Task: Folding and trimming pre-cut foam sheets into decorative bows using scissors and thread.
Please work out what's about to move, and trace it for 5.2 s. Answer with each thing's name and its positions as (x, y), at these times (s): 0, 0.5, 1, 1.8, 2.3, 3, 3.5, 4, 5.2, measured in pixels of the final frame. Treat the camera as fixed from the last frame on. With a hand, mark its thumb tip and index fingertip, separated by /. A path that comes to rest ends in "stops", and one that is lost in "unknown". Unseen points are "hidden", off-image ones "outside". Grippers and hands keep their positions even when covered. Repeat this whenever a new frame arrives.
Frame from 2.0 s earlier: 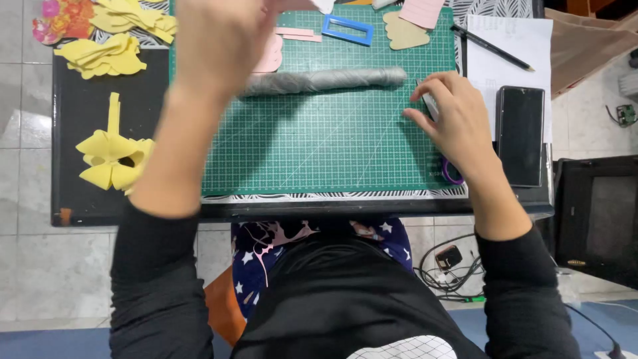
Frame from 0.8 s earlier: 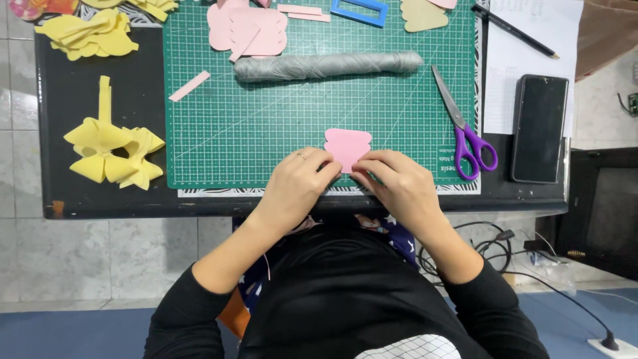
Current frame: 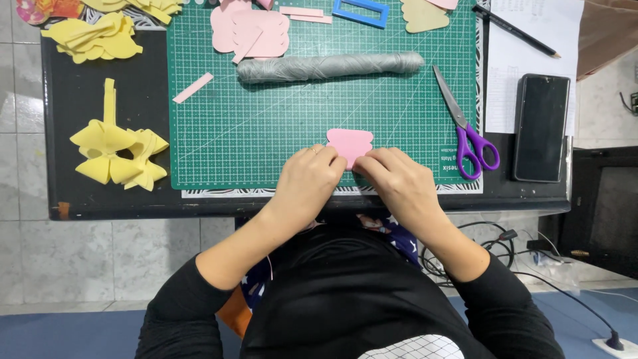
pink scalloped foam bow piece: (350, 147) (351, 145) (353, 143) (353, 143) (354, 141) (352, 146) (353, 146) (354, 150) (340, 128)
left hand: (339, 161)/(332, 164) (346, 158)/(336, 163) (344, 148)/(339, 155) (345, 155)/(335, 153) (347, 146)/(334, 147) (346, 142)/(335, 141) (351, 151)/(339, 148) (353, 149)/(346, 146) (334, 141)/(335, 137)
right hand: (360, 162)/(360, 159) (364, 160)/(362, 156) (365, 153)/(365, 150) (363, 154)/(363, 145) (363, 148)/(363, 141) (366, 144)/(367, 137) (364, 149)/(365, 141) (361, 147)/(366, 142) (406, 99)/(414, 92)

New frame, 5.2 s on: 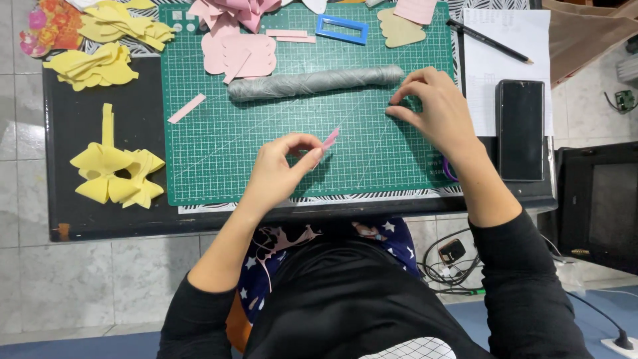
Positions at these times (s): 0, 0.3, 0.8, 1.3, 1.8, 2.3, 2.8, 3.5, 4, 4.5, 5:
pink scalloped foam bow piece: (328, 142) (364, 111) (363, 101) (362, 62) (368, 67) (370, 70) (385, 120) (360, 118) (358, 137) (372, 147) (371, 149)
left hand: (323, 154)/(324, 150) (358, 124)/(361, 122) (359, 109)/(363, 107) (350, 80)/(354, 80) (352, 80)/(355, 76) (351, 81)/(353, 78) (365, 112)/(364, 104) (344, 106)/(346, 111) (338, 123)/(342, 126) (338, 126)/(343, 128) (352, 140)/(356, 138)
right hand: (391, 111)/(397, 104) (383, 112)/(391, 111) (421, 120)/(426, 119) (440, 122)/(431, 127) (435, 131)/(431, 111) (363, 113)/(360, 103) (377, 67)/(388, 66) (369, 145)/(357, 148) (391, 146)/(356, 144) (385, 136)/(365, 134) (377, 115)/(376, 118)

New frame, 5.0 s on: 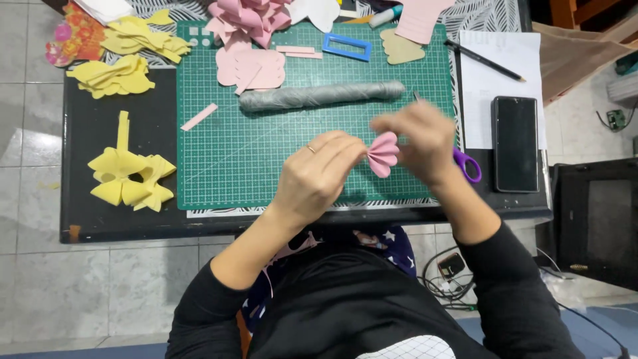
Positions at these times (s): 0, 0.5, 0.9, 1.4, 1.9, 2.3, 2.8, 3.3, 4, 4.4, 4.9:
pink scalloped foam bow piece: (379, 154) (369, 137) (364, 127) (373, 155) (363, 178) (361, 173) (362, 173) (362, 175) (363, 174) stops
left hand: (361, 145)/(365, 143) (361, 146)/(363, 141) (357, 139)/(358, 134) (359, 149)/(361, 147) (357, 174)/(359, 174) (355, 162)/(357, 163) (362, 169)/(357, 171) (358, 174)/(360, 172) (360, 169)/(359, 174) (358, 170)/(356, 173) (361, 169)/(359, 169)
right hand: (382, 124)/(382, 127) (355, 162)/(362, 120) (366, 139)/(369, 138) (372, 148)/(367, 146) (365, 171)/(362, 167) (371, 176)/(370, 175) (370, 175)/(370, 175) (375, 167)/(373, 166) (368, 169)/(370, 162) (371, 164)/(367, 166) (370, 164)/(368, 163)

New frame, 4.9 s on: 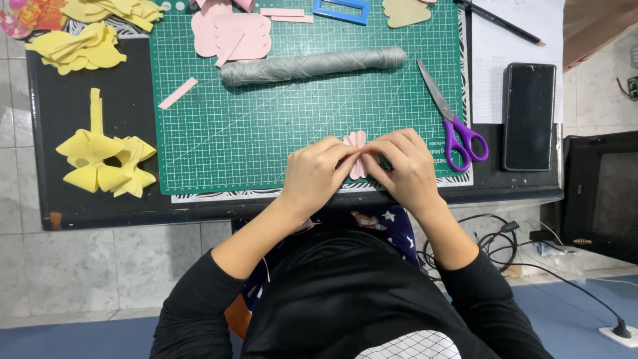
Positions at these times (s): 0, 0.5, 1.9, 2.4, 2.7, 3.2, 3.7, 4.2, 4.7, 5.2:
left hand: (356, 155)/(354, 154) (355, 155)/(350, 158) (346, 144)/(344, 151) (358, 155)/(358, 156) (358, 158)/(359, 155) (358, 154)/(356, 153) (355, 152)/(354, 153) stops
right hand: (366, 149)/(364, 148) (368, 149)/(370, 143) (370, 157)/(373, 159) (371, 154)/(371, 155) (372, 151)/(373, 152) (375, 147)/(372, 143) (367, 152)/(372, 145) (368, 145)/(367, 147) stops

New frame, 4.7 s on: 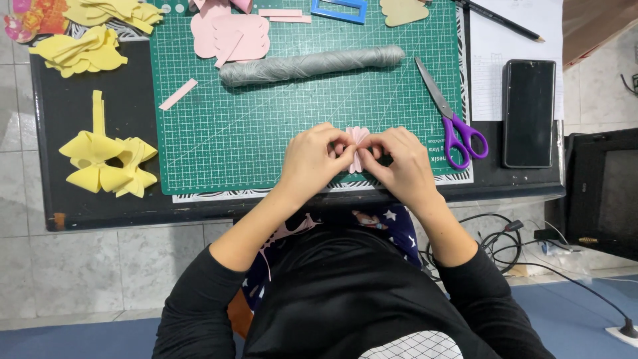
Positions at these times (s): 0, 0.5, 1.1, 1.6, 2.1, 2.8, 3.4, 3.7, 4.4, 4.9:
purple-handled scissors: (451, 118) (451, 118) (451, 118) (451, 118) (451, 118) (451, 118) (451, 118) (451, 118) (439, 165) (422, 168)
right hand: (362, 147)/(363, 146) (365, 147)/(367, 145) (361, 144)/(360, 145) (366, 144)/(368, 149) (370, 146)/(371, 149) (367, 146)/(367, 147) (426, 129)/(428, 120) (479, 139)/(481, 110) (439, 187)/(460, 164) (421, 191)/(449, 164)

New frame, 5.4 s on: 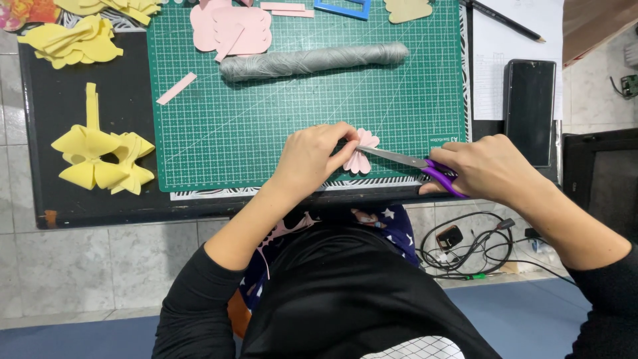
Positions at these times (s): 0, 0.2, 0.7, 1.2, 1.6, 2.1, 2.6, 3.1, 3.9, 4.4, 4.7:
pink scalloped foam bow piece: (360, 152) (360, 151) (356, 152) (358, 153) (358, 153) (358, 153) (363, 147) (357, 153) (354, 163) (365, 168) (361, 159)
purple-handled scissors: (425, 165) (424, 164) (447, 122) stops
left hand: (354, 141)/(349, 141) (354, 141)/(348, 139) (356, 140)/(359, 138) (364, 144)/(364, 144) (337, 96)/(346, 81) (347, 147)/(339, 137) (349, 157)/(351, 152) (340, 146)/(344, 133) (352, 155)/(356, 158) (355, 156)/(361, 159) (347, 152)/(352, 153)
right hand: (420, 189)/(448, 161) (423, 186)/(450, 162) (453, 138)/(459, 118) (382, 149)/(381, 154) (469, 241)/(465, 238) (403, 164)/(397, 158) (374, 141)/(372, 134) (368, 161)/(370, 137) (363, 156)/(365, 159) (359, 163)/(372, 162) (376, 163)/(388, 138)

